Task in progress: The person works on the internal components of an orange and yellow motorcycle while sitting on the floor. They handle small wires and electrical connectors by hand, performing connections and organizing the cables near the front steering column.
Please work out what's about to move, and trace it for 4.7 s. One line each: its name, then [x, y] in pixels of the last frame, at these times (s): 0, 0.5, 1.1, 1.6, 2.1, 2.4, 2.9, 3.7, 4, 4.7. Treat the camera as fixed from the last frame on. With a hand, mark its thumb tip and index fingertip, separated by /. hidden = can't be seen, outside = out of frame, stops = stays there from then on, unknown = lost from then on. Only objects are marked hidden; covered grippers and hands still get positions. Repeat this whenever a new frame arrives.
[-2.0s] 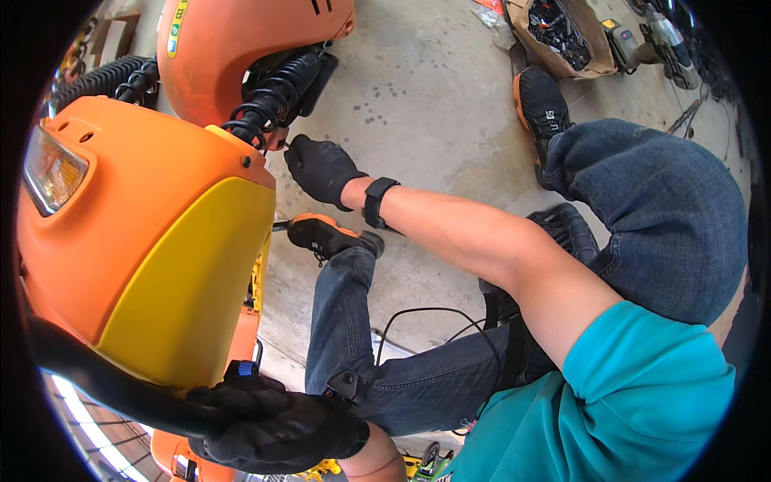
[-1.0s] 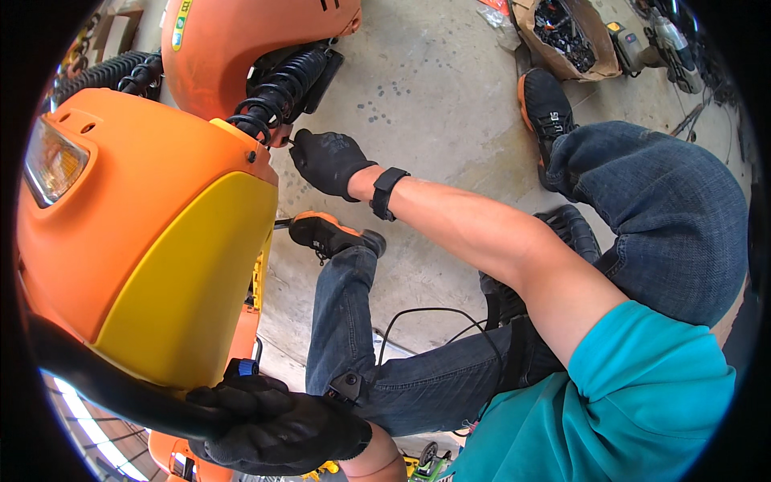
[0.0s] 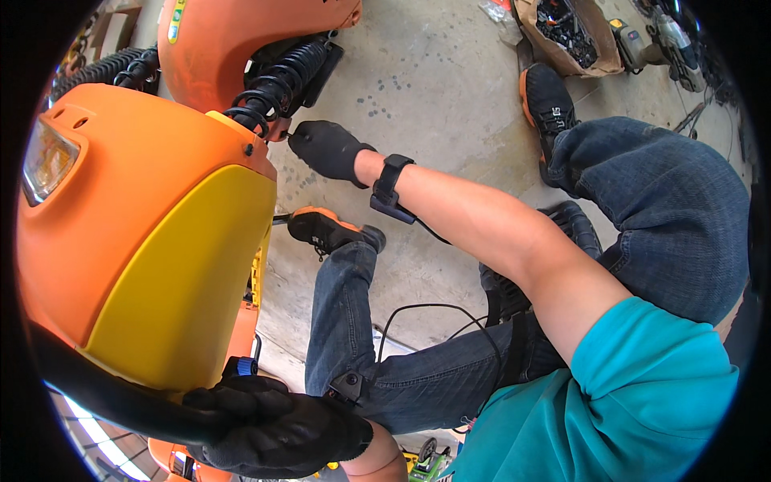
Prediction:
left hand: [223, 385]/[184, 406] [208, 392]/[185, 417] [209, 390]/[183, 414] [209, 395]/[180, 422] [208, 392]/[181, 425] [204, 393]/[176, 430] [217, 395]/[190, 416] [208, 389]/[177, 413] [293, 394]/[260, 376] [298, 169]/[307, 177]
right hand: [292, 144]/[297, 146] [298, 151]/[301, 143] [291, 142]/[297, 145] [291, 139]/[291, 155] [289, 136]/[290, 152] [294, 136]/[300, 148] [293, 133]/[309, 141] [305, 160]/[313, 150] [296, 153]/[304, 139] [303, 158]/[304, 142]

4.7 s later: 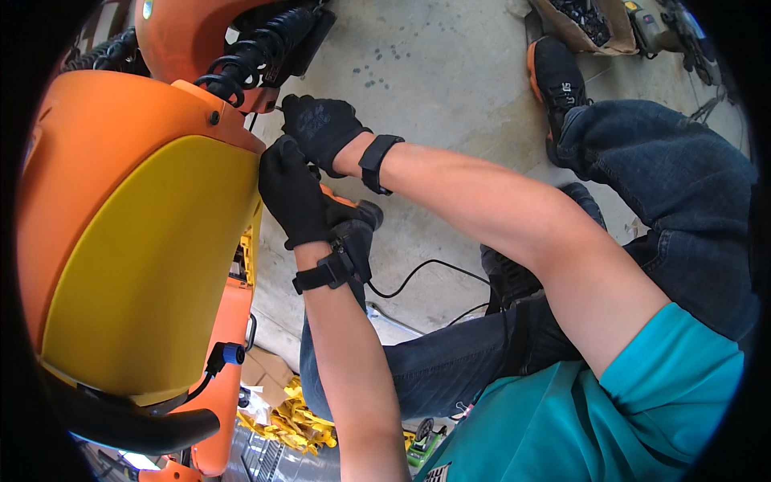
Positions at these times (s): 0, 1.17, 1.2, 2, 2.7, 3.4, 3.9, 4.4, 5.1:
stubby black screwdriver: [281, 110] [283, 109] [283, 109] hidden hidden [298, 115] [281, 109] [279, 110] hidden
left hand: [286, 142]/[298, 150] [311, 145]/[318, 149] [315, 145]/[321, 150] [321, 127]/[320, 136] [308, 121]/[317, 125] [306, 138]/[310, 119] [281, 130]/[299, 107] [277, 132]/[290, 104] [328, 89]/[296, 112]
right hand: [294, 131]/[295, 115] [289, 118]/[289, 111] [288, 118]/[288, 110] [305, 115]/[297, 112] [320, 121]/[300, 107] [311, 134]/[312, 121] [294, 133]/[296, 116] [288, 126]/[296, 112] [285, 137]/[282, 127]

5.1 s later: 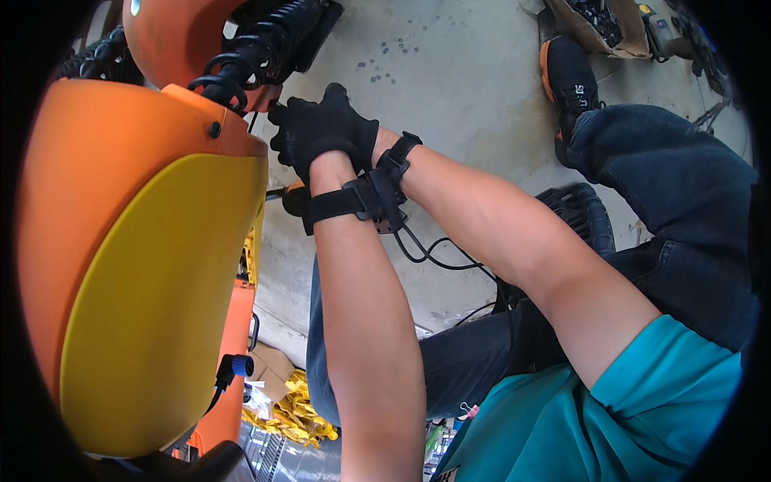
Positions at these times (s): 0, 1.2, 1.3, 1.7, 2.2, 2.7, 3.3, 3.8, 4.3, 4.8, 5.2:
left hand: [333, 84]/[298, 108] [280, 141]/[305, 113] [279, 142]/[305, 114] [280, 143]/[301, 111] [280, 141]/[303, 110] [329, 97]/[317, 93] [286, 140]/[307, 115] [277, 146]/[301, 123] [285, 133]/[301, 109] [281, 138]/[298, 112] [279, 144]/[304, 118]
right hand: [288, 135]/[284, 125] [300, 132]/[308, 118] [303, 132]/[307, 119] [299, 131]/[307, 117] [298, 129]/[303, 116] [291, 130]/[289, 118] [300, 130]/[313, 117] [293, 132]/[305, 118] stops

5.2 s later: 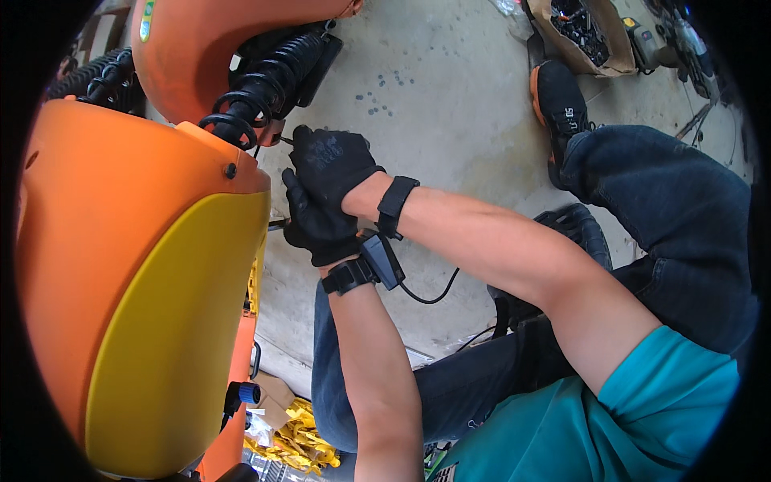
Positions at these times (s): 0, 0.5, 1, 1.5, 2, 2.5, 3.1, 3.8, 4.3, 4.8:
left hand: [282, 177]/[305, 151] [303, 146]/[314, 143] [280, 176]/[302, 151] [277, 170]/[298, 148] [283, 166]/[302, 142] [291, 151]/[307, 136] [275, 184]/[302, 158] [282, 165]/[304, 141] [292, 158]/[305, 137] [288, 168]/[302, 145]

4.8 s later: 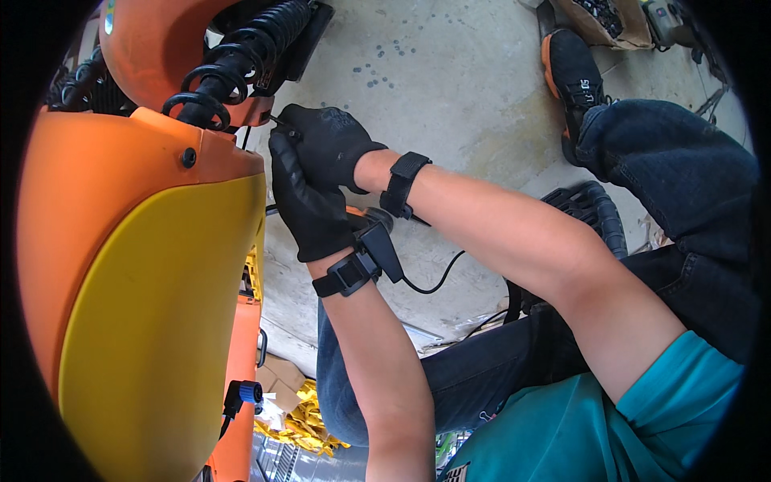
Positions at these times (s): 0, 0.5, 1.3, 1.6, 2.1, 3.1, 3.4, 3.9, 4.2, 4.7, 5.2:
stubby black screwdriver: [287, 128] [283, 123] [282, 120] [278, 118] [278, 119] [296, 129] [304, 129] [309, 122] [307, 129] [302, 124] [301, 117]
left hand: [280, 148]/[295, 123] [289, 154]/[301, 126] [286, 131]/[296, 106] [289, 124]/[300, 101] [301, 123]/[305, 106] [308, 128]/[302, 109] [306, 125]/[302, 112] [308, 126]/[303, 109] [305, 124]/[297, 104] [283, 121]/[291, 105] [307, 115]/[309, 93]
right hand: [285, 145]/[291, 130] [289, 139]/[294, 125] [290, 138]/[302, 117] [296, 135]/[302, 113] [296, 133]/[307, 112] [294, 136]/[309, 116] [300, 137]/[311, 117] [309, 126]/[313, 116] [318, 119]/[323, 114] [311, 131]/[322, 126] [322, 111]/[327, 113]

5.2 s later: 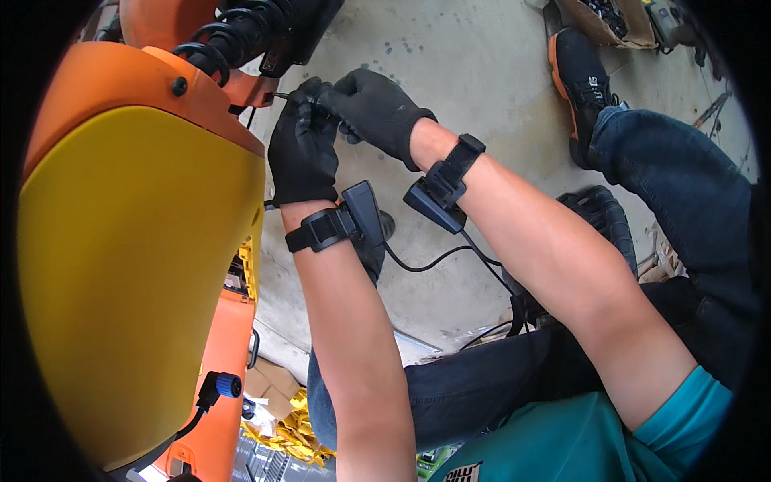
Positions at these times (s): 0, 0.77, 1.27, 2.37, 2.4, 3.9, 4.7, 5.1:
thin metal rod: hidden hidden hidden hidden hidden [333, 102] [324, 134] [314, 136]
left hand: [312, 101]/[316, 81] [300, 104]/[309, 84] [292, 106]/[301, 85] [289, 108]/[297, 86] [289, 108]/[297, 87] [292, 116]/[303, 98] [297, 112]/[310, 98] [295, 111]/[310, 98]
right hand: [328, 97]/[333, 102] [378, 122]/[371, 122] [372, 119]/[366, 120] [324, 119]/[327, 134] [323, 119]/[326, 133] [346, 94]/[347, 92] [320, 150]/[321, 166] [305, 156]/[308, 169]

